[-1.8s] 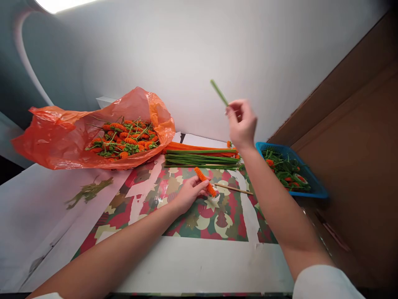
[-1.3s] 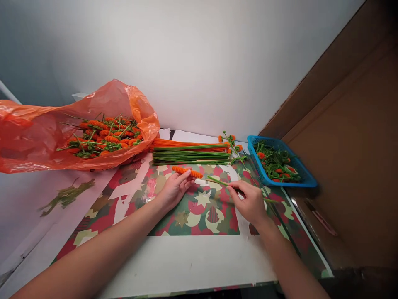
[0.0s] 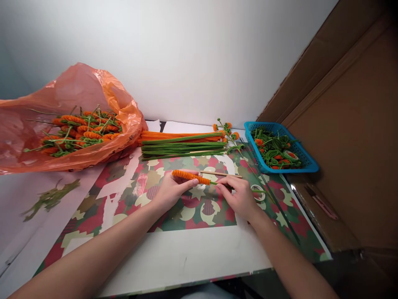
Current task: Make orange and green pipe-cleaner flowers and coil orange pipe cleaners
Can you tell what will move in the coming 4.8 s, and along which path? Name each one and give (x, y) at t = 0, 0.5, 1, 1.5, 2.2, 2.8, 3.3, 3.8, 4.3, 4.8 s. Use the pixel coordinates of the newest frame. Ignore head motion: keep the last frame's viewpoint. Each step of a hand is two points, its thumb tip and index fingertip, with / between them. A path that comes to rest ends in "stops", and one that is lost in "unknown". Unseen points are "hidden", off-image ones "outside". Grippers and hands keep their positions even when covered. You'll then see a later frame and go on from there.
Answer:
coiled orange pipe cleaner: (191, 177) (180, 167) (193, 178) (185, 173) (199, 179) (196, 182) (194, 179) (199, 181) stops
green pipe cleaner: (231, 186) (218, 178) (206, 183) (202, 188) (206, 198) (206, 197) (205, 196) (209, 196) (208, 196) (206, 198)
left hand: (201, 180)/(198, 175) (189, 169)/(187, 165) (202, 182)/(198, 176) (191, 171)/(190, 162) (200, 184)/(208, 179) (202, 182)/(206, 180) (202, 178)/(204, 171) (205, 183)/(209, 176) (205, 184)/(206, 180) (205, 183)/(203, 180)
right hand: (220, 185)/(216, 188) (226, 179)/(223, 183) (218, 185)/(216, 188) (229, 175)/(229, 173) (218, 180)/(214, 178) (222, 181)/(209, 179) (214, 183)/(215, 176) (219, 180)/(211, 179) (217, 182)/(212, 183) (212, 182)/(212, 183)

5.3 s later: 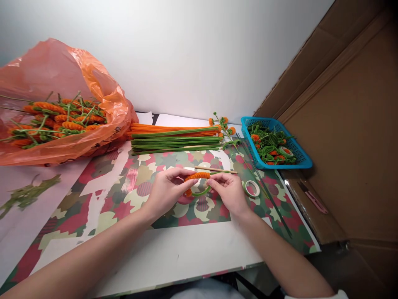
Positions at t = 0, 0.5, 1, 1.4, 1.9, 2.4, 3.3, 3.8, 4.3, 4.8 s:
coiled orange pipe cleaner: (192, 177) (193, 178) (194, 178) (193, 177) (197, 177) (196, 179) (200, 173) (201, 183) (204, 185) (198, 176)
green pipe cleaner: (200, 194) (199, 195) (197, 199) (201, 194) (205, 194) (205, 196) (214, 169) (223, 177) (218, 173) (217, 173)
left hand: (199, 180)/(197, 177) (198, 180)/(197, 177) (200, 182)/(197, 178) (196, 175)/(194, 177) (198, 179)/(198, 179) (193, 179)/(192, 186) (183, 180)/(177, 188) (198, 185)/(188, 194) (190, 201)/(174, 205) (196, 196)/(180, 199)
right hand: (206, 178)/(207, 179) (206, 181)/(207, 182) (202, 184)/(204, 186) (207, 178)/(208, 179) (211, 176)/(210, 177) (211, 175)/(210, 177) (226, 166)/(220, 165) (216, 171)/(210, 172) (223, 167)/(219, 168) (215, 173)/(211, 170)

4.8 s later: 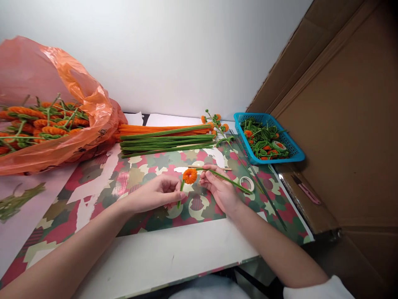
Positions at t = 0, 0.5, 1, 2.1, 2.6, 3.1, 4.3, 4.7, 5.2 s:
coiled orange pipe cleaner: (190, 175) (195, 178) (196, 182) (195, 181) (187, 181) (188, 205) (186, 199) (186, 191) (185, 188)
green pipe cleaner: (210, 171) (216, 176) (221, 174) (220, 214) (222, 184) (215, 178) (167, 218) (160, 216) (184, 224)
left hand: (189, 196)/(173, 200) (191, 184)/(185, 199) (185, 189)/(178, 202) (186, 174)/(190, 178) (185, 175)/(186, 181) (191, 191)/(190, 200) (190, 199)/(191, 208) (186, 188)/(181, 196) (186, 176)/(182, 191)
right hand: (207, 172)/(204, 169) (204, 173)/(201, 174) (208, 171)/(208, 174) (202, 205)/(190, 206) (198, 193)/(197, 193) (196, 198)/(200, 196) (197, 186)/(191, 175) (196, 189)/(195, 195) (194, 194)/(188, 179)

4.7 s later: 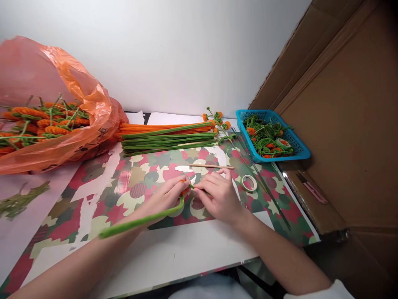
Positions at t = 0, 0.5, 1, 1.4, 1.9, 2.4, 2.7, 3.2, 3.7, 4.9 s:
coiled orange pipe cleaner: (187, 189) (185, 187) (189, 191) (189, 192) (188, 193) (190, 181) (192, 179) (193, 179) (191, 184) (194, 181)
green pipe cleaner: (160, 215) (185, 223) (200, 187) (201, 178) (202, 170) (206, 170) (210, 169) (215, 170) (218, 184) (177, 173)
left hand: (186, 187)/(182, 195) (187, 174)/(183, 190) (193, 181)/(189, 196) (193, 182)/(187, 199) (192, 182)/(190, 200) (193, 185)/(197, 181) (189, 184)/(195, 178) (188, 183)/(194, 175) (194, 190)/(198, 183) (192, 183)/(193, 182)
right hand: (196, 187)/(196, 193) (195, 193)/(189, 178) (196, 185)/(195, 190) (192, 190)/(193, 193) (192, 188)/(191, 199) (196, 183)/(194, 193) (193, 180)/(198, 194) (196, 179)/(201, 195) (196, 187)/(199, 198) (193, 184)/(194, 180)

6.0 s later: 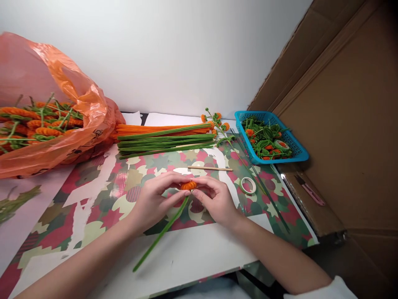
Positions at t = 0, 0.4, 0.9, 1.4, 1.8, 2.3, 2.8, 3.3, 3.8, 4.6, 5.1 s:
coiled orange pipe cleaner: (188, 186) (196, 186) (191, 185) (192, 183) (195, 192) (194, 190) (195, 192) (193, 193) (189, 199) (192, 191) (193, 190)
green pipe cleaner: (170, 223) (171, 194) (176, 172) (180, 171) (186, 163) (196, 176) (197, 177) (204, 173) (217, 187) (216, 176) (216, 174)
left hand: (189, 190)/(191, 183) (184, 189)/(178, 194) (191, 187)/(187, 186) (193, 187)/(190, 185) (190, 197)/(190, 189) (192, 193)/(190, 193) (192, 193)/(193, 192) (197, 193)/(194, 192) (194, 193)/(199, 193) (195, 191)/(197, 186) (190, 189)/(193, 190)
right hand: (194, 190)/(189, 182) (210, 191)/(199, 188) (191, 194)/(195, 183) (193, 188)/(194, 183) (196, 192)/(197, 186) (195, 194)/(202, 187) (194, 201)/(207, 182) (202, 194)/(200, 196) (190, 198)/(189, 184) (195, 188)/(197, 185) (198, 183)/(200, 181)

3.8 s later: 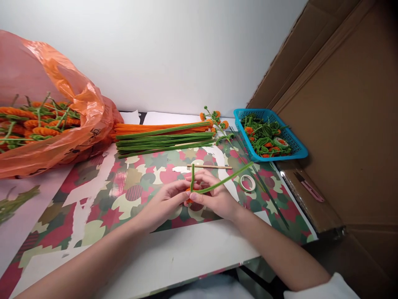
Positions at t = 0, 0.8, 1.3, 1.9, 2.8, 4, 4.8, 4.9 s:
coiled orange pipe cleaner: (188, 198) (191, 189) (192, 188) (188, 193) (192, 187) (191, 181) (192, 178) (192, 177)
green pipe cleaner: (216, 185) (215, 174) (215, 172) (196, 199) (170, 178) (161, 201) (157, 197) (159, 204)
left hand: (193, 191)/(199, 191) (194, 189)/(196, 185) (189, 187)/(192, 188) (193, 184)/(190, 188) (190, 184)/(192, 183) (188, 187)/(185, 193) stops
right hand: (189, 196)/(188, 183) (194, 187)/(196, 183) (197, 181)/(199, 179) (193, 192)/(188, 195) (197, 185)/(194, 184) (201, 183)/(196, 189) stops

